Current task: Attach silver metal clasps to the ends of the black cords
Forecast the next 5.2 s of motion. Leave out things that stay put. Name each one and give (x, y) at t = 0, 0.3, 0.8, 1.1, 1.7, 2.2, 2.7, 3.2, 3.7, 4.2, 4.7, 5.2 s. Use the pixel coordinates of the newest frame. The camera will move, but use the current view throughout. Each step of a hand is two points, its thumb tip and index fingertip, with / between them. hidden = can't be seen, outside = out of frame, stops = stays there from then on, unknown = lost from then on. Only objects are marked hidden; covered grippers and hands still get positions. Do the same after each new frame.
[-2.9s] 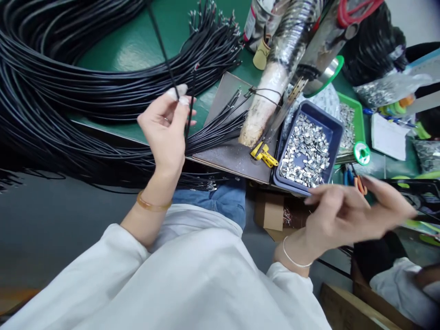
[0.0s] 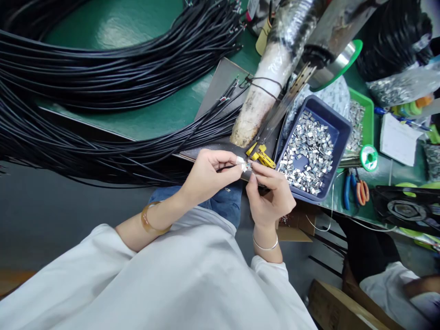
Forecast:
black cord: (225, 169) (226, 165) (227, 160) (226, 161) (229, 159) (228, 160) (227, 163) (227, 171) (224, 169) (227, 164) (225, 169) (227, 177)
left hand: (247, 171)/(246, 173) (245, 166)/(244, 171) (245, 161)/(245, 166) (244, 162)/(244, 168) (245, 165)/(244, 168) (245, 165)/(243, 167) (246, 165)/(244, 169) (240, 171)/(245, 173) (245, 167)/(245, 171) (245, 163)/(244, 167) (245, 168)/(243, 172) (241, 177)/(241, 183)
right hand: (250, 175)/(252, 179) (250, 173)/(250, 179) (251, 168)/(253, 169) (250, 170)/(252, 172) (249, 169)/(251, 171) (248, 171)/(251, 174) (249, 171)/(252, 176) (256, 167)/(259, 173) (255, 170)/(257, 172) (249, 166)/(250, 166) (247, 172)/(249, 171) (248, 175)/(248, 176)

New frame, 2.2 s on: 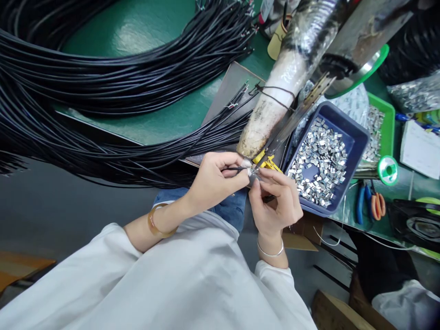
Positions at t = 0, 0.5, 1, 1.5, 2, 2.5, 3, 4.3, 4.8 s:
black cord: (234, 169) (233, 171) (233, 180) (230, 178) (232, 173) (231, 178) (232, 187) (232, 175) (231, 190)
silver metal clasp: (254, 171) (255, 171) (257, 179) (257, 174) (257, 171) (255, 174) (252, 183) (258, 173) (254, 193)
left hand: (251, 175)/(250, 177) (252, 175)/(250, 178) (247, 182)/(251, 183) (251, 178)/(251, 181) (251, 173)/(251, 177) (252, 178)/(250, 182) (247, 187)/(247, 194) (255, 172)/(252, 176) (250, 195)/(249, 201)
right hand: (254, 181)/(258, 185) (256, 181)/(258, 187) (263, 178)/(266, 184) (262, 180)/(264, 184) (255, 175)/(257, 177) (253, 181)/(256, 182) (255, 185)/(254, 186) (256, 180)/(259, 186) (280, 195)/(284, 199)

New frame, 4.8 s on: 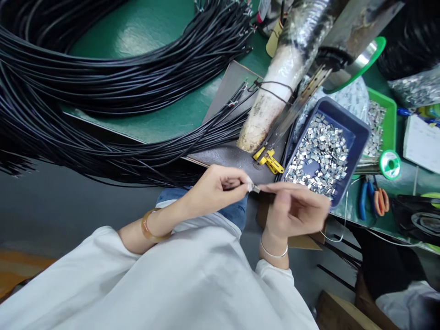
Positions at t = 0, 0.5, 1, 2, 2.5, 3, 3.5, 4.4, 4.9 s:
black cord: hidden (202, 127) (211, 219) (226, 181) (229, 184) (229, 175) (228, 173) (232, 167) (230, 168)
silver metal clasp: hidden hidden hidden (251, 174) (252, 175) (255, 178) (252, 180) (257, 164) (255, 165)
left hand: (251, 191)/(250, 196) (218, 127)/(216, 119) (233, 240)/(240, 242) (250, 183)/(246, 187) (248, 179)/(246, 188) (255, 182)/(248, 180) (249, 179)/(245, 181) (254, 168)/(252, 171) (251, 169)/(251, 172)
right hand: (280, 189)/(284, 192) (311, 167)/(311, 169) (311, 167)/(312, 170) (253, 179)/(252, 179) (254, 183)/(253, 183) (255, 189)/(258, 191) (257, 191)/(258, 194) (258, 174)/(257, 176) (256, 176)/(257, 180)

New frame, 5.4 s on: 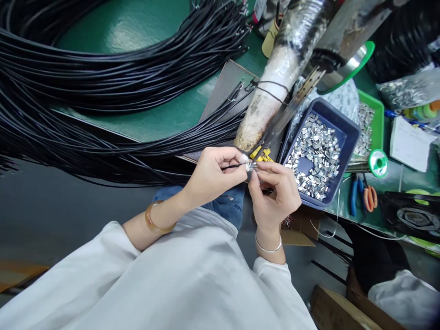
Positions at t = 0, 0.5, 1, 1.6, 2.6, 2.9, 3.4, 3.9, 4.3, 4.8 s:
black cord: (232, 166) (232, 164) (232, 168) (226, 179) (228, 169) (230, 166) (230, 170) (230, 174) (231, 169) (229, 169)
silver metal clasp: (254, 165) (254, 163) (254, 166) (250, 175) (251, 165) (253, 163) (253, 167) (253, 173) (254, 166) (254, 167)
left hand: (250, 171)/(250, 171) (251, 167)/(248, 171) (251, 170)/(249, 174) (247, 181)/(244, 183) (251, 174)/(250, 174) (250, 169)/(252, 171) (249, 172)/(247, 176) (248, 174)/(244, 181) (246, 169)/(248, 175) (247, 168)/(249, 173)
right hand: (253, 173)/(254, 176) (255, 169)/(255, 172) (254, 174)/(256, 177) (252, 178)/(253, 181) (251, 177)/(253, 180) (254, 174)/(256, 176) (255, 177)/(257, 180) (256, 183)/(259, 185) (254, 174)/(254, 174) (251, 176)/(254, 179)

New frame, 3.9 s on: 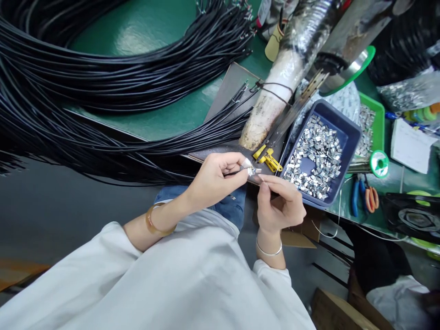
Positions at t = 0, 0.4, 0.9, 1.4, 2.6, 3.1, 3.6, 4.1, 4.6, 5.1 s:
black cord: (234, 172) (235, 168) (233, 168) (218, 196) hidden hidden hidden hidden hidden hidden
pair of black cords: hidden hidden hidden hidden (196, 178) (237, 173) (234, 173) (234, 177) (252, 176) (229, 179)
silver metal clasp: (256, 171) (258, 164) (258, 166) (228, 199) hidden hidden hidden hidden hidden hidden
silver metal clasp: hidden hidden hidden hidden hidden (283, 171) (256, 171) (257, 176) (259, 179) (252, 177)
left hand: (252, 173)/(247, 179) (250, 168)/(252, 174) (251, 166)/(253, 172) (223, 198)/(220, 206) (221, 161)/(209, 160) (243, 183)/(237, 177) (255, 177)/(250, 180) (249, 176)/(253, 181) (249, 181)/(250, 186) (252, 180)/(245, 187)
right hand: (260, 181)/(262, 183) (258, 172)/(258, 172) (255, 174)/(257, 177) unknown

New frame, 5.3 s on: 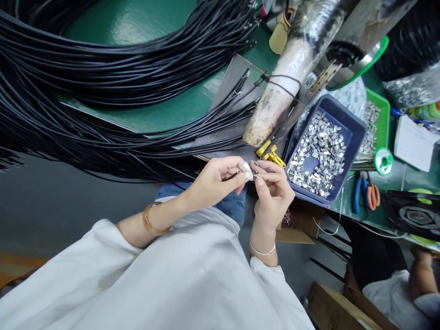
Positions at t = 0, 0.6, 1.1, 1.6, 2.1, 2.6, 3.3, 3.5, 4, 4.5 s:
pair of black cords: (232, 175) (230, 168) (231, 166) (237, 161) (236, 158) (235, 164) (236, 163) stops
silver metal clasp: (256, 174) (256, 169) (258, 166) (261, 161) (261, 157) (261, 165) (260, 162) stops
left hand: (261, 177)/(246, 182) (257, 173)/(250, 175) (256, 168)/(253, 173) (257, 163)/(255, 166) (259, 160)/(257, 163) (255, 170)/(247, 175) (256, 167)/(254, 172) (256, 165)/(251, 170) stops
right hand: (257, 177)/(255, 180) (263, 181)/(264, 179) (271, 179)/(274, 178) (261, 172)/(262, 173) (261, 170)/(263, 170) (266, 171)/(266, 171) (260, 171)/(262, 173) (261, 167)/(262, 170) (260, 170)/(264, 173) (262, 169)/(266, 171)

